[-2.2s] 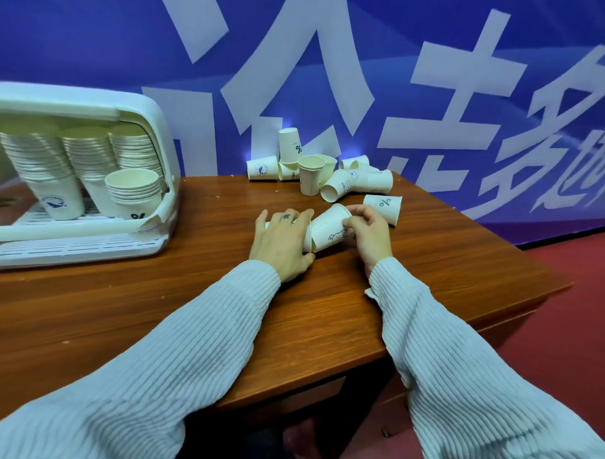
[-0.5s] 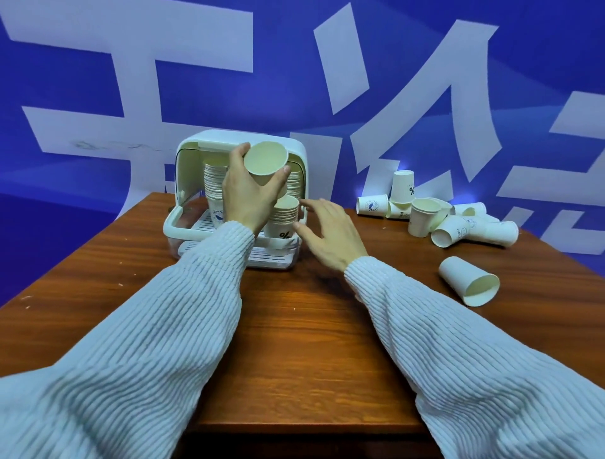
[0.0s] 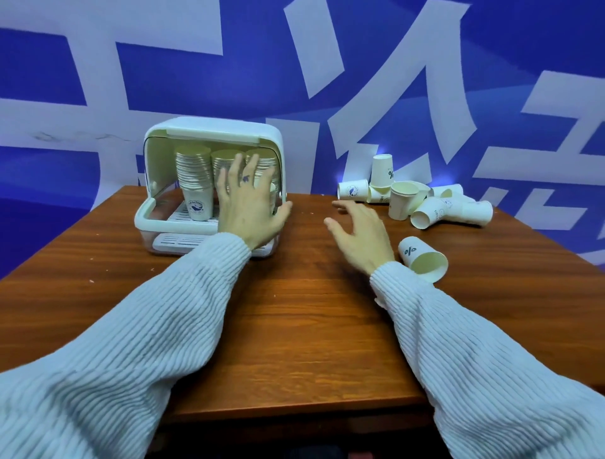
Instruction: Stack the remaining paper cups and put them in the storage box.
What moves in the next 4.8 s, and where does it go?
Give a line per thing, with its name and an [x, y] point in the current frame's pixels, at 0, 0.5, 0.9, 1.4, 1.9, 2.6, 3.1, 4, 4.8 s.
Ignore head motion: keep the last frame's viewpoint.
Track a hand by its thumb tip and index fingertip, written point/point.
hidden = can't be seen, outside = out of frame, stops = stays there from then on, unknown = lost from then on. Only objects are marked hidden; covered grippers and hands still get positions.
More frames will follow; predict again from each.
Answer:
white paper cup: [248, 171] [257, 189] [257, 189] [257, 189] [257, 189] [257, 189] hidden hidden hidden
paper cup with percent sign: [423, 259] [399, 261] [382, 230] [386, 231] [378, 234] [322, 207] [203, 170] [260, 160] [259, 185]
white paper cup with small lettering: [427, 213] [427, 213] [427, 213] [413, 216] [400, 225] [388, 215] [263, 164] hidden hidden
paper cup with blue logo: [453, 209] [453, 209] [453, 209] [453, 209] [453, 209] [453, 209] [453, 209] [453, 209] [416, 216]
left hand: [290, 200]/[269, 167] [380, 283]/[392, 223] [385, 262]/[364, 218] [387, 266]/[369, 222] [381, 259]/[360, 218] [342, 221]/[310, 194] [238, 177]/[189, 159] [279, 175]/[247, 145] [359, 250]/[353, 222]
right hand: [329, 216]/[334, 201] [387, 238]/[377, 237] [422, 213]/[428, 209] [428, 204]/[438, 198] [420, 224]/[420, 213] [409, 224]/[407, 219] [280, 169]/[275, 164] [296, 206]/[296, 192] [390, 226]/[403, 217]

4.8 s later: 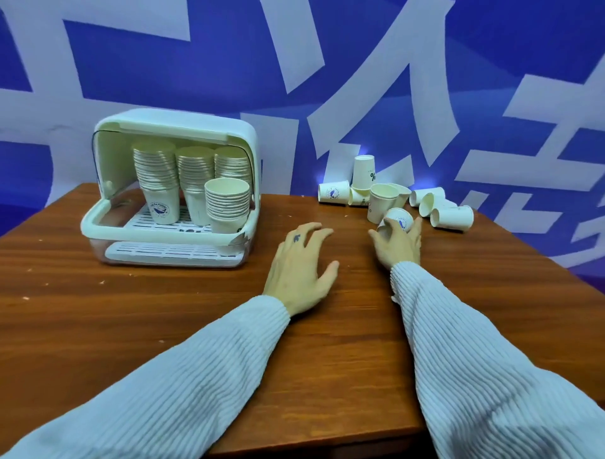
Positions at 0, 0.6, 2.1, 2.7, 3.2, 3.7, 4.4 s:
paper cup with blue logo: [397, 222] [306, 249] [157, 182] [230, 170] [219, 180] stops
off-white paper cup: [381, 203] [381, 203] [218, 183] hidden hidden hidden hidden
left hand: [336, 260]/[329, 229] [320, 239]/[280, 215] [179, 179]/[115, 150] [241, 181]/[217, 153] [272, 204]/[266, 175] [355, 238]/[349, 219] [354, 245]/[349, 220]
right hand: [370, 231]/[384, 222] [328, 235]/[327, 234] [229, 195]/[219, 186] [236, 204]/[249, 177] [264, 219]/[266, 182] [356, 236]/[358, 213] [392, 213]/[398, 204]

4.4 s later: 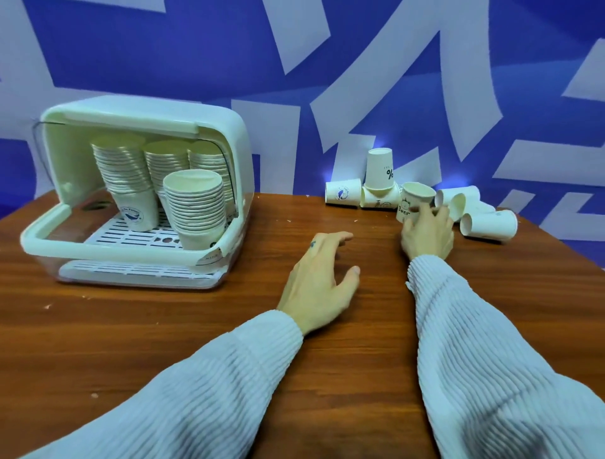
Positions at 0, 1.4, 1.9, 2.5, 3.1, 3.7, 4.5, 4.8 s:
paper cup with bear drawing: [414, 202] [315, 232] [300, 233] [129, 172] [78, 127] [198, 177] [187, 174] [187, 174]
paper cup with blue logo: [343, 192] [340, 191] [327, 210] [216, 130] [183, 171] hidden hidden hidden
paper cup with percent sign: [379, 167] [379, 167] [379, 167] [379, 167] [379, 167] [379, 167] [379, 167] [409, 209]
left hand: [358, 265]/[352, 232] [329, 248]/[293, 203] [322, 254]/[282, 206] [153, 166]/[82, 149] [111, 133]/[29, 97] [210, 192]/[173, 153] [376, 264]/[371, 234] [380, 265]/[374, 235]
right hand: [412, 219]/[420, 208] [342, 197]/[344, 189] [345, 221]/[348, 214] [266, 145]/[258, 123] [194, 209]/[177, 181] [210, 207]/[227, 169] [391, 248]/[395, 221] [396, 222]/[420, 209]

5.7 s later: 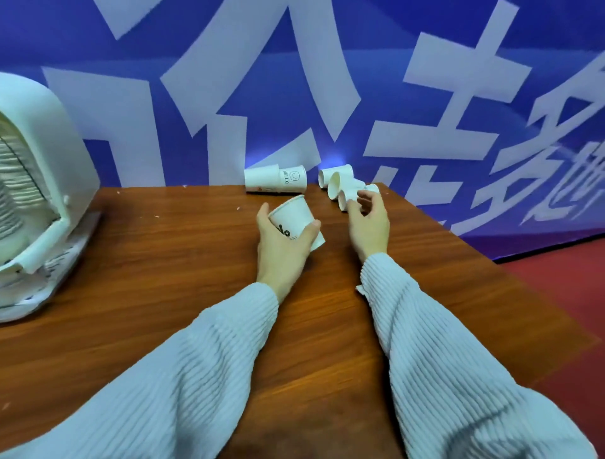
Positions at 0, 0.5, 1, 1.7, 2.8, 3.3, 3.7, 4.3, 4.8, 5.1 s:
paper cup with percent sign: [297, 223] [312, 230] [287, 240] outside outside outside outside outside outside outside
paper cup with Hi lettering: [355, 196] [362, 201] [354, 230] outside outside outside hidden hidden hidden hidden
left hand: [319, 220]/[266, 198] [337, 232]/[284, 193] [304, 228]/[257, 208] outside outside outside outside outside outside outside
right hand: [351, 198]/[357, 191] [371, 209]/[378, 197] [364, 237]/[366, 229] outside outside outside outside outside outside outside

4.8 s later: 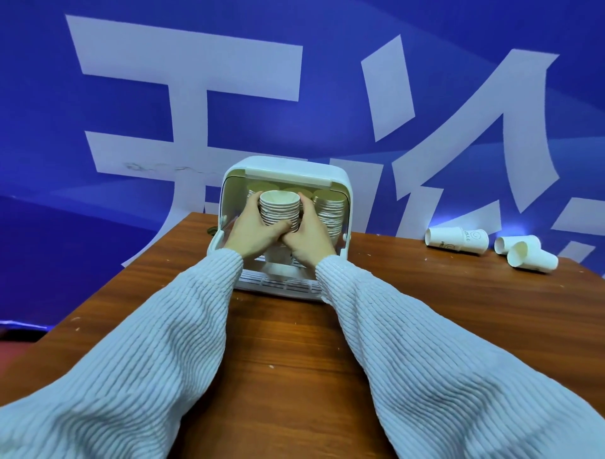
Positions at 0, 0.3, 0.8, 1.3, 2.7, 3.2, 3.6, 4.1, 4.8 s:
paper cup with percent sign: [280, 198] [263, 196] [257, 196] stops
HELLO smiley paper cup: [444, 238] [444, 238] [444, 238] [444, 238] [431, 249] [437, 269] [419, 254] [285, 227] [228, 222]
HELLO smiley paper cup: [475, 241] [475, 241] [475, 241] [475, 241] [461, 247] [493, 273] [467, 264] [342, 223] [284, 174]
stack of nested paper cups: [280, 223] [264, 222] [258, 221] stops
left hand: [288, 226]/[271, 195] [272, 223]/[253, 194] [283, 212]/[257, 174] [434, 261]/[428, 235] [449, 277]/[432, 240] [452, 283]/[426, 248] [442, 264]/[406, 237] [310, 231]/[269, 212] [252, 223]/[215, 207]
right hand: [280, 236]/[294, 194] [264, 239]/[280, 194] [292, 237]/[304, 204] [428, 270]/[421, 247] [451, 251]/[457, 242] [506, 268]/[507, 248] [481, 261]/[483, 236] [350, 227]/[356, 203] [296, 186]/[298, 173]

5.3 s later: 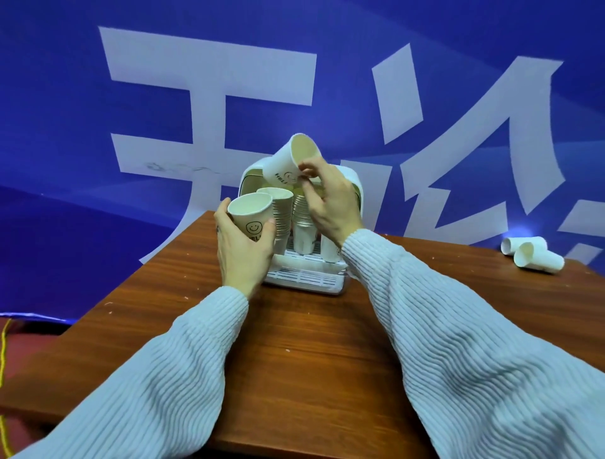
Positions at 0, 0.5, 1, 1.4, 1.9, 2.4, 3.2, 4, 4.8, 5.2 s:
HELLO smiley paper cup: [251, 216] [245, 214] [283, 226] [326, 206] [315, 237] [308, 240] stops
HELLO smiley paper cup: [290, 161] [314, 185] [310, 242] [309, 245] [308, 248] stops
plain white paper cup: [539, 258] [539, 258] [539, 258] [539, 258] [539, 258] [539, 258] [539, 258] [476, 279] [476, 277] [450, 276]
white paper cup with black mark: [522, 245] [522, 245] [522, 245] [522, 245] [522, 245] [522, 245] [522, 245] [522, 245] [515, 249] [518, 266]
left hand: [272, 220]/[228, 199] [265, 220]/[223, 197] [299, 237]/[267, 204] [330, 228]/[317, 186] [331, 247]/[299, 230] [407, 244]/[400, 234] [528, 288]/[518, 269] [519, 284]/[489, 239] [526, 271]/[482, 236] [495, 272]/[452, 239]
right hand: [304, 181]/[301, 170] [331, 184]/[328, 177] [301, 243]/[299, 234] [341, 234]/[333, 227] [352, 247]/[345, 240] [405, 252]/[398, 244] [537, 271]/[537, 262] [517, 247]/[509, 251] [527, 256]/[521, 249] [542, 279]/[534, 270]

